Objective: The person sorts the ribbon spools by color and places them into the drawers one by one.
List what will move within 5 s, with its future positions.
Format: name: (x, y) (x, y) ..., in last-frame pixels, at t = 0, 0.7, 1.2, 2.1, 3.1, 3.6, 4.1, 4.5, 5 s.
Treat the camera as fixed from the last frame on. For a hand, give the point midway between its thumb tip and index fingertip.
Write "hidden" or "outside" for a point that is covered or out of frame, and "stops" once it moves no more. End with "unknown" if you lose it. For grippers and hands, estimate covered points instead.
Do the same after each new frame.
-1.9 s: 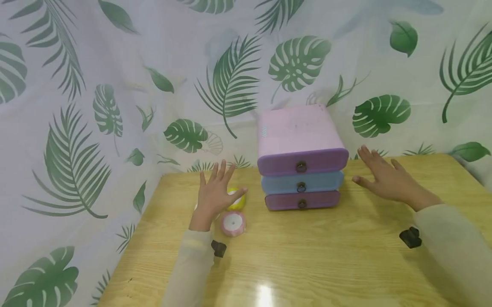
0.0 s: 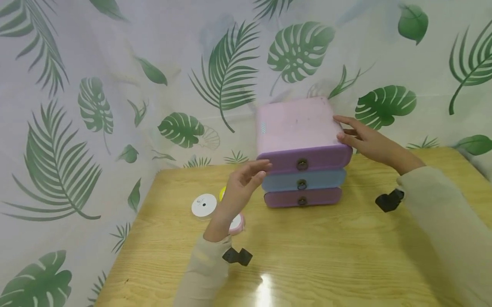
purple plastic drawer: (304, 159) (304, 159) (304, 159) (303, 159) (305, 163) (306, 171) (308, 181) (309, 186) (311, 192)
left hand: (273, 167) (288, 171) (296, 169) (306, 167) (310, 170) (310, 177) (312, 187) (313, 193) (313, 198)

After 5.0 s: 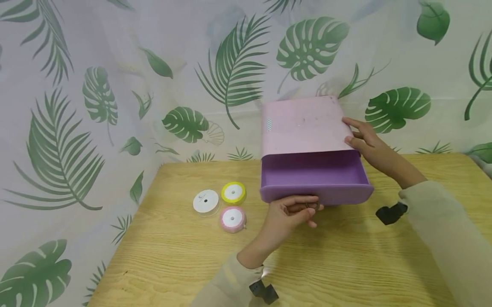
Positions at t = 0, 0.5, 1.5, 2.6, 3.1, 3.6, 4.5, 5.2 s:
pink ribbon spool: (233, 219) (233, 219) hidden (233, 219) (232, 219) (232, 219) (229, 211) (231, 187)
left hand: (318, 201) (315, 202) (264, 208) (245, 213) (245, 214) (245, 214) (241, 207) (244, 185)

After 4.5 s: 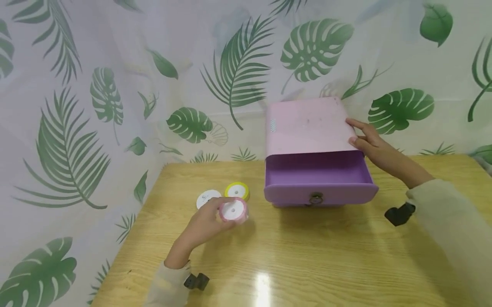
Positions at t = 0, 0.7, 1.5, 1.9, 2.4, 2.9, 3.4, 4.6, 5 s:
pink ribbon spool: (233, 211) (235, 187) (267, 159) (284, 161) (295, 165) (302, 165) (309, 168) (313, 180) (313, 180)
left hand: (244, 207) (248, 185) (277, 160) (291, 162) (302, 167) (309, 168) (313, 172) (307, 183) (308, 203)

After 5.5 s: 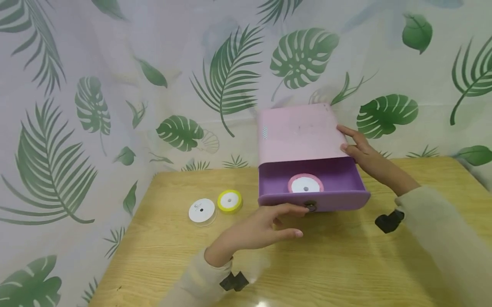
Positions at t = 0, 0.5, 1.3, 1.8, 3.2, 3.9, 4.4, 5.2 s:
purple plastic drawer: (313, 202) (313, 202) (313, 202) (314, 202) (310, 176) (306, 169) stops
left hand: (308, 217) (312, 218) (306, 220) (305, 214) (316, 182) (313, 175) (311, 175) (300, 193)

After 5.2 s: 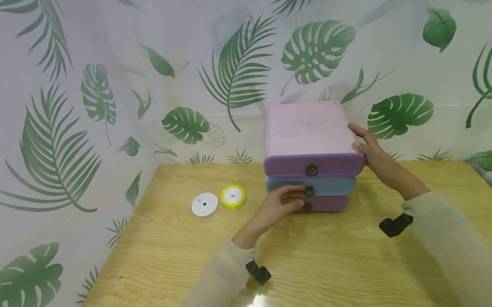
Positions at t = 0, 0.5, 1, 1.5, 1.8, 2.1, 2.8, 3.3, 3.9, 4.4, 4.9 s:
blue plastic drawer: (311, 187) (311, 187) (311, 187) (311, 187) (311, 187) (312, 189) (312, 197) (314, 206) (315, 216) stops
left hand: (307, 191) (317, 192) (318, 191) (317, 193) (317, 194) (317, 195) (318, 200) (319, 208) (320, 217) (317, 220) (296, 219)

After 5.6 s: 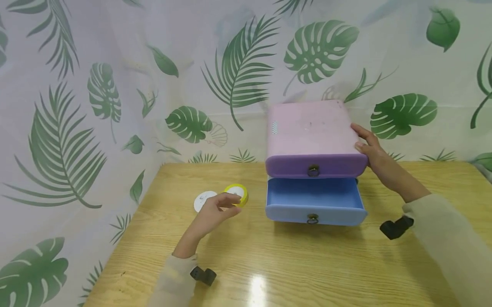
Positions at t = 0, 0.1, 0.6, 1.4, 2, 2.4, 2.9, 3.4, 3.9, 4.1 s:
white ribbon spool: (204, 201) (204, 201) (208, 201) (208, 203) (207, 200) (211, 195) (228, 186) (261, 182) (307, 189) (307, 185)
left hand: (249, 200) (244, 196) (228, 195) (225, 198) (226, 194) (231, 190) (248, 185) (279, 186) (317, 196) (317, 194)

